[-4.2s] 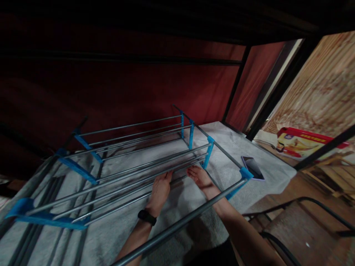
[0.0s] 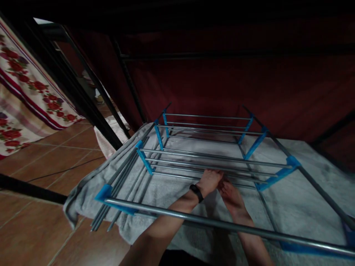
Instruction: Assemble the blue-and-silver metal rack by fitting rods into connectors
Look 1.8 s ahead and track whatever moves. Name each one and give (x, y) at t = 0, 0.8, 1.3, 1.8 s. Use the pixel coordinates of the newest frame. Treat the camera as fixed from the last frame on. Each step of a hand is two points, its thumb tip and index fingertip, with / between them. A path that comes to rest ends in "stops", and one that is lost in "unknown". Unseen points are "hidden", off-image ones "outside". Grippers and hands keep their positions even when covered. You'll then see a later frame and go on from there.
left hand: (220, 178)/(222, 177) (150, 174)/(147, 170) (152, 167)/(152, 165) (152, 168)/(151, 164)
right hand: (224, 184)/(223, 180) (215, 176)/(218, 174) stops

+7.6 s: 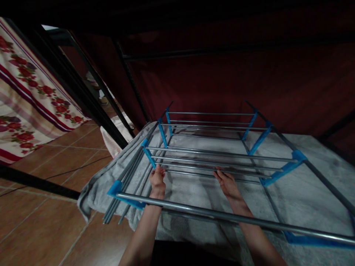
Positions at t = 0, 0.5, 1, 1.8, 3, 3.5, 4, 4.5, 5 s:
left hand: (158, 165)/(159, 168) (161, 161)/(162, 163) stops
right hand: (219, 172)/(222, 173) (219, 172)/(221, 173) (219, 173)/(222, 173) (223, 172)/(226, 173) (248, 178)/(248, 174) (250, 178)/(249, 173) (251, 180)/(251, 175) (242, 174)/(242, 175) (241, 174)/(243, 176)

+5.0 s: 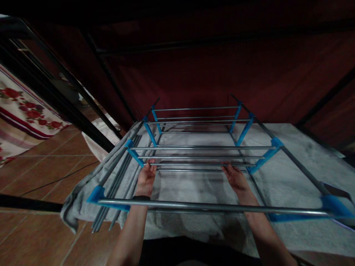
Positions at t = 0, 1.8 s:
right hand: (229, 166)/(230, 167) (238, 175)/(236, 171)

